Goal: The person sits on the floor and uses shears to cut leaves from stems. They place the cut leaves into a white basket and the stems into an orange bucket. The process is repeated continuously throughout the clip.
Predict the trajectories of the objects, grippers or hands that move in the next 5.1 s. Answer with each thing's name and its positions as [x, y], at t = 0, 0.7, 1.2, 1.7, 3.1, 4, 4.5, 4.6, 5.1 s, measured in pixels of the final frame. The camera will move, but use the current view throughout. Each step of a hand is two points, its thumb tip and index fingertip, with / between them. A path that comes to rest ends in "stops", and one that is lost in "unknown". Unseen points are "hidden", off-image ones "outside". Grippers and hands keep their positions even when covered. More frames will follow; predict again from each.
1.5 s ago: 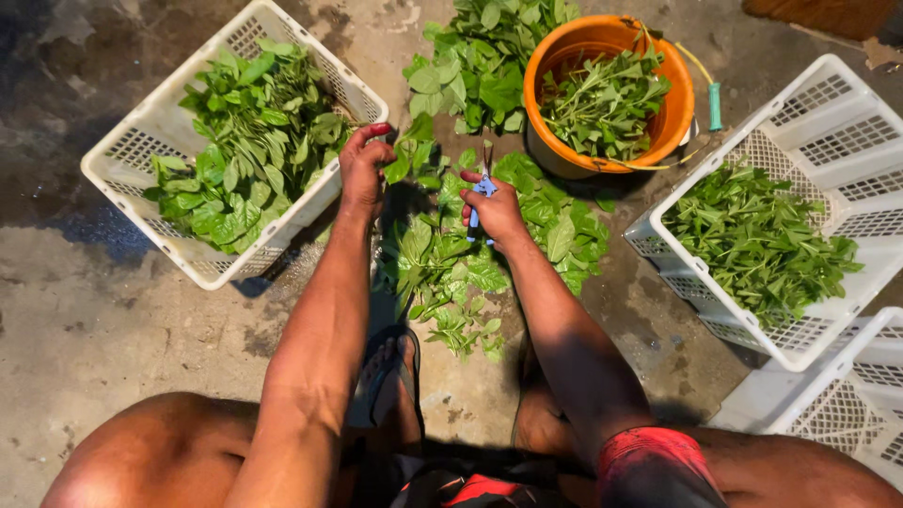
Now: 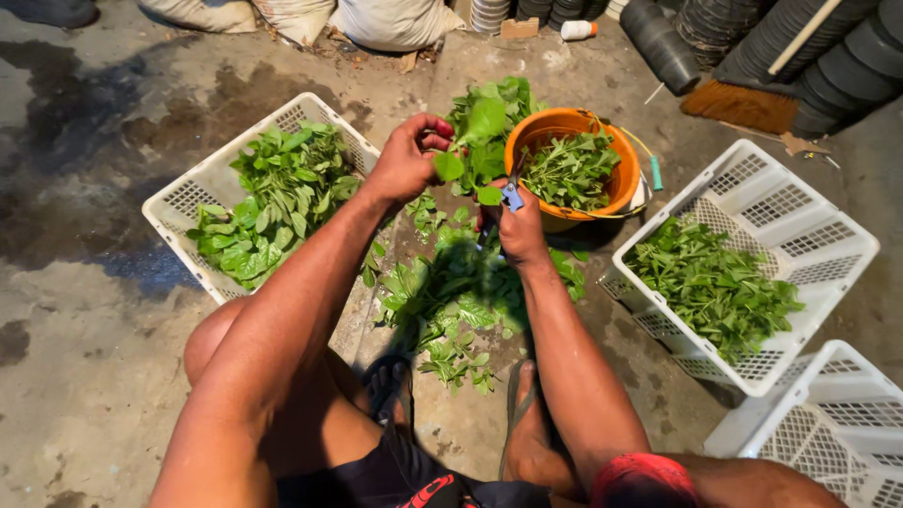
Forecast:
blue-handled shears: [511, 198] [496, 188] [495, 200] [497, 204] [505, 216] [504, 228] [506, 229] [502, 232] [501, 250]
leafy green sprig: [473, 152] [464, 131] [475, 156] [479, 143] [481, 187] [481, 184] [489, 201] [490, 206] [464, 192]
left hand: [456, 164]/[451, 136] [449, 133]/[447, 98] [474, 151]/[475, 130] [473, 145]/[469, 128] [479, 205]/[471, 201] [472, 201]/[449, 201] [468, 213]/[461, 206] [469, 216]/[464, 210] [463, 197]/[444, 196]
right hand: [486, 194]/[484, 200] [477, 180]/[468, 184] [470, 188]/[466, 187] [474, 196]/[468, 199] [493, 239]/[506, 211] [503, 242]/[505, 213] [502, 252]/[507, 224] [495, 248]/[504, 224] [484, 256]/[486, 228]

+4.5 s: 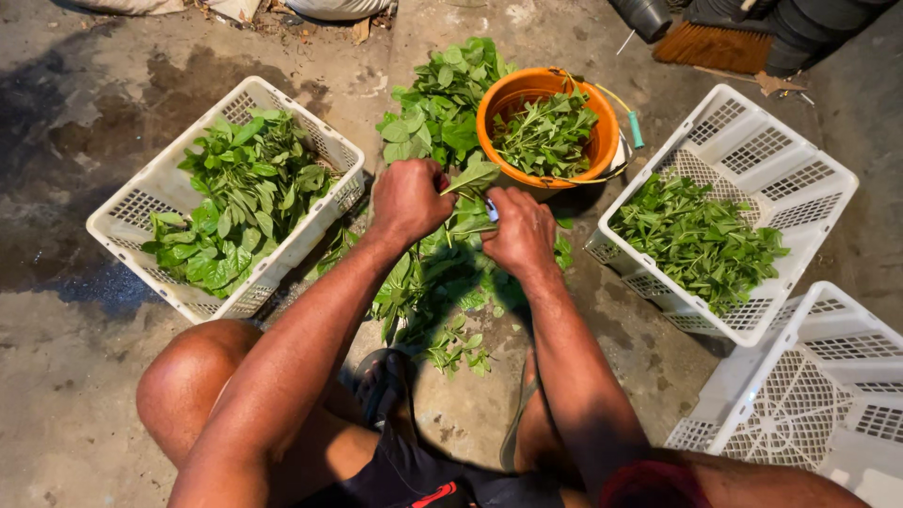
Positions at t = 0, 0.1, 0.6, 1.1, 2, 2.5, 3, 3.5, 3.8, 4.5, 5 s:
blue-handled shears: [491, 209] [487, 212] [489, 232] [493, 224] [484, 244] [479, 240] [482, 222] [468, 220] [467, 220] [444, 273] [467, 216]
leafy green sprig: [470, 181] [472, 185] [442, 173] [435, 163] hidden hidden hidden hidden hidden hidden hidden
left hand: [449, 196]/[441, 189] [450, 200]/[443, 193] [441, 179]/[421, 180] [435, 166]/[424, 162] [442, 176]/[439, 175] [454, 194]/[452, 192] [444, 175]/[429, 181] [424, 187]/[421, 182] [429, 180]/[422, 177] [437, 171]/[418, 149] [396, 170]/[394, 160]
right hand: [490, 234]/[492, 203] [482, 230]/[489, 204] [471, 241]/[471, 211] [475, 235]/[484, 222] [478, 278]/[485, 253] [473, 263]/[484, 253] [458, 225]/[458, 225] [450, 227]/[445, 226] [445, 228]/[445, 225] [449, 281]/[451, 276] [455, 218]/[465, 214]

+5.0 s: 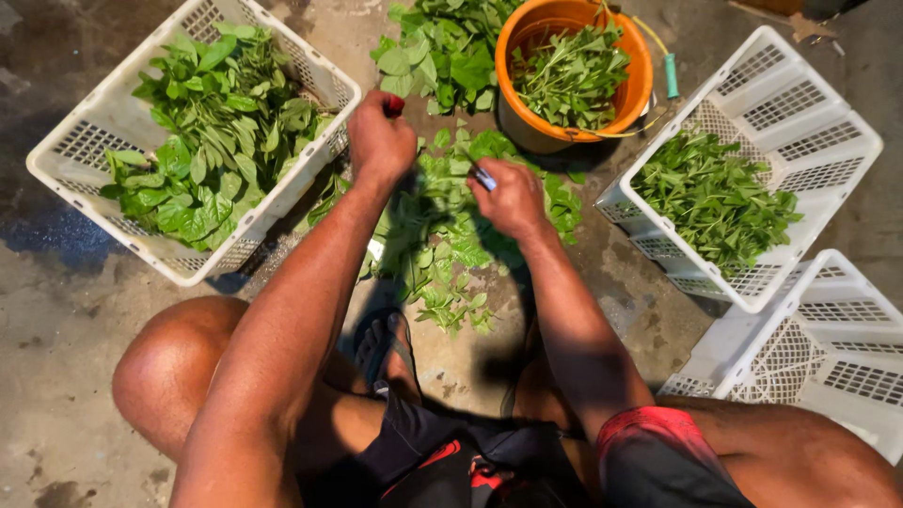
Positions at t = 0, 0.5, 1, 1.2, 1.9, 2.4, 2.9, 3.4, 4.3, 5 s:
blue-handled shears: [483, 178] [543, 161] [556, 167] [564, 166] [515, 190] [549, 195] [561, 188] [536, 196] [562, 194] [525, 182]
leafy green sprig: [454, 169] [489, 148] [503, 148] [508, 151] [517, 134] [514, 149] [515, 172] [512, 195] [502, 180] hidden
left hand: [399, 116]/[397, 104] [469, 162]/[461, 157] [484, 167]/[467, 165] [482, 170]/[470, 168] [483, 143]/[486, 127] [487, 157]/[481, 146] [485, 171]/[483, 162] [489, 193]/[494, 180] [482, 187]/[484, 179] [420, 143]/[418, 127]
right hand: [469, 179]/[480, 176] [526, 154]/[537, 149] [543, 162]/[551, 150] [548, 161]/[558, 148] [498, 210]/[506, 181] [529, 207]/[539, 187] [553, 211]/[555, 198] [533, 215]/[531, 186] [536, 205]/[543, 193] [505, 183]/[504, 166]

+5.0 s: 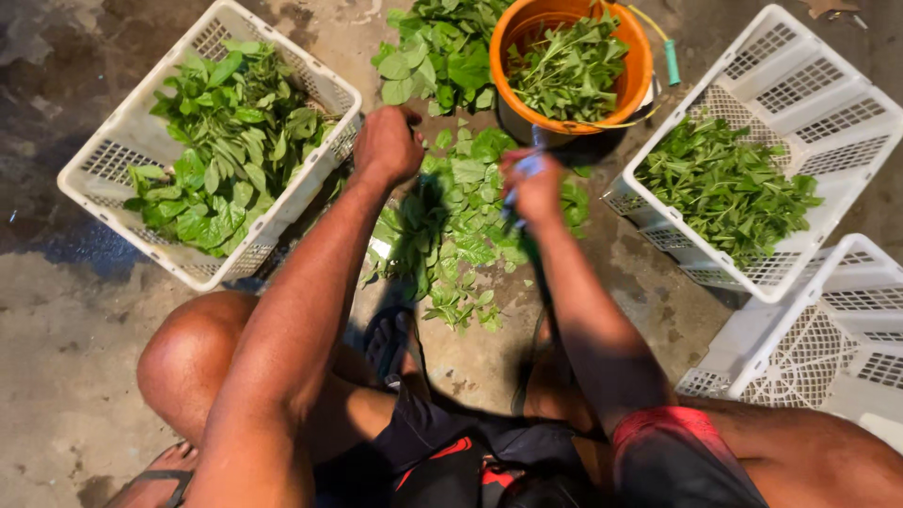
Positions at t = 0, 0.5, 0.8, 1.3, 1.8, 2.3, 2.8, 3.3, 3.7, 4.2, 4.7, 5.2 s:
blue-handled shears: [528, 169] [442, 227] [496, 188] [523, 178] [532, 183] [530, 186] [569, 162] [491, 188] [500, 175] [526, 169] [513, 160] [528, 167]
leafy green sprig: hidden [422, 244] [455, 229] [487, 219] [481, 216] [484, 226] [513, 193] [451, 80] [472, 103] [475, 116] [485, 131] [495, 139]
left hand: [418, 135]/[417, 119] [408, 128]/[403, 116] [405, 138]/[404, 129] [464, 212]/[475, 162] [422, 202]/[467, 168] [473, 182]/[495, 169] [465, 182]/[467, 172] [426, 117]/[421, 105] [432, 118]/[430, 107] [441, 129]/[439, 119] [446, 146]/[449, 135] [454, 157]/[456, 145]
right hand: [507, 172]/[506, 154] [427, 239]/[438, 230] [482, 199]/[479, 187] [511, 189]/[502, 167] [518, 197]/[511, 173] [522, 199]/[512, 197] [566, 147]/[547, 141] [479, 192]/[472, 182] [478, 193]/[477, 172] [501, 183]/[505, 179] [501, 186]/[515, 167] [512, 200]/[524, 162]

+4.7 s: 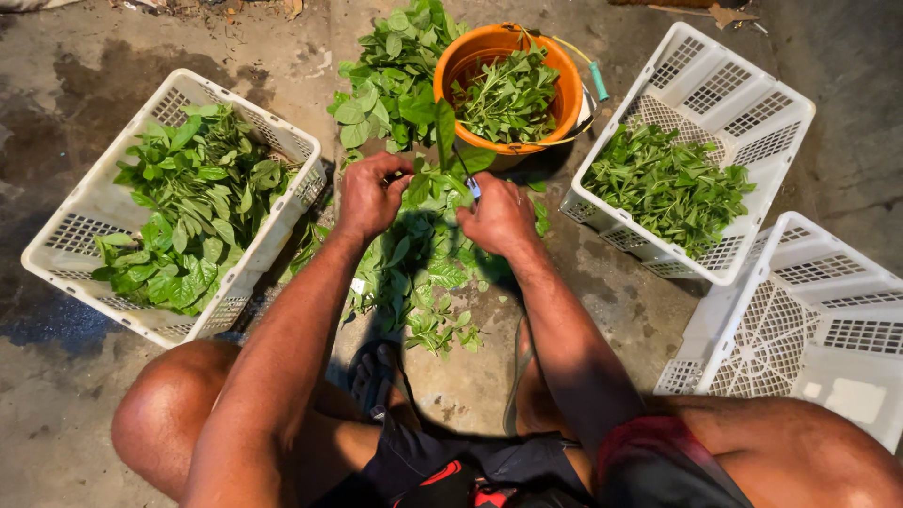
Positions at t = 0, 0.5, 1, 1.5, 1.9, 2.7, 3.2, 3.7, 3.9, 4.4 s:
blue-handled shears: [471, 185] [485, 190] [485, 204] [505, 195] [531, 149] [435, 255] [446, 212] [459, 185] [468, 181] [501, 171]
leafy green sprig: [442, 162] [452, 168] [445, 191] [452, 207] hidden hidden hidden hidden hidden hidden
leafy green sprig: hidden hidden hidden hidden hidden hidden hidden [425, 215] [431, 197] [438, 172]
left hand: [408, 180]/[409, 170] [417, 189]/[417, 178] [417, 207]/[426, 196] [422, 214]/[423, 210] [397, 209]/[404, 190] [363, 225]/[352, 215] [373, 246]/[364, 236] [410, 225]/[407, 218] [414, 209]/[413, 202] [431, 198]/[437, 190]
right hand: [464, 210]/[474, 191] [474, 221]/[480, 186] [483, 226]/[477, 190] [486, 199]/[479, 200] [510, 143]/[507, 141] [415, 253]/[423, 262] [425, 218]/[430, 217] [435, 191]/[440, 188] [443, 193]/[441, 184] [470, 185]/[472, 172]

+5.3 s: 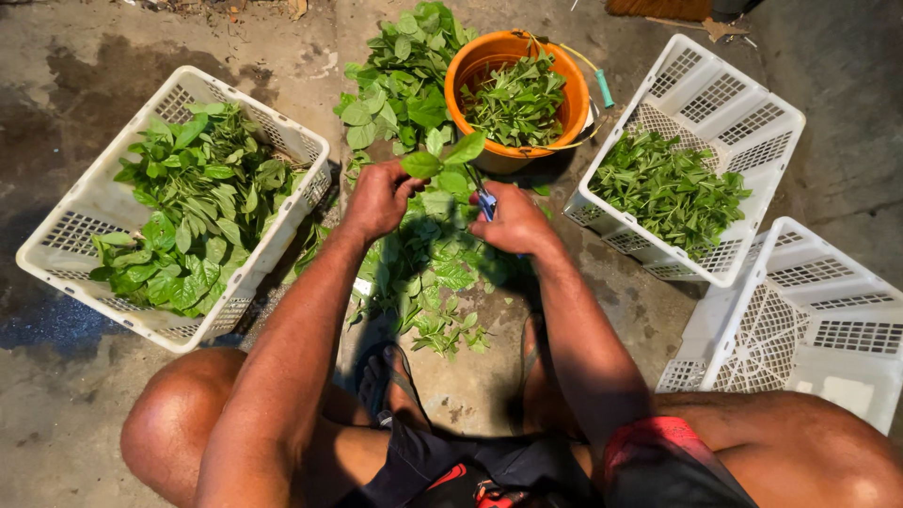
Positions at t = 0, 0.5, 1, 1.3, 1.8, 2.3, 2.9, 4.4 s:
blue-handled shears: [485, 202] [493, 199] [494, 200] [497, 211] [504, 200] [458, 213] [468, 203] [436, 215]
leafy green sprig: [444, 159] [445, 186] [449, 193] [452, 194] [440, 195] [422, 167] [437, 191] hidden
left hand: [417, 183]/[424, 172] [409, 196]/[424, 184] [418, 204]/[422, 201] [419, 209]/[424, 208] [420, 202]/[422, 198] [407, 172]/[407, 163] [432, 194]/[433, 198] [394, 225]/[370, 236]
right hand: [474, 227]/[476, 204] [489, 230]/[497, 211] [499, 221]/[495, 211] [506, 237]/[487, 203] [500, 227]/[502, 210] [438, 236]/[441, 208] [442, 201]/[441, 198] [420, 226]/[427, 218]

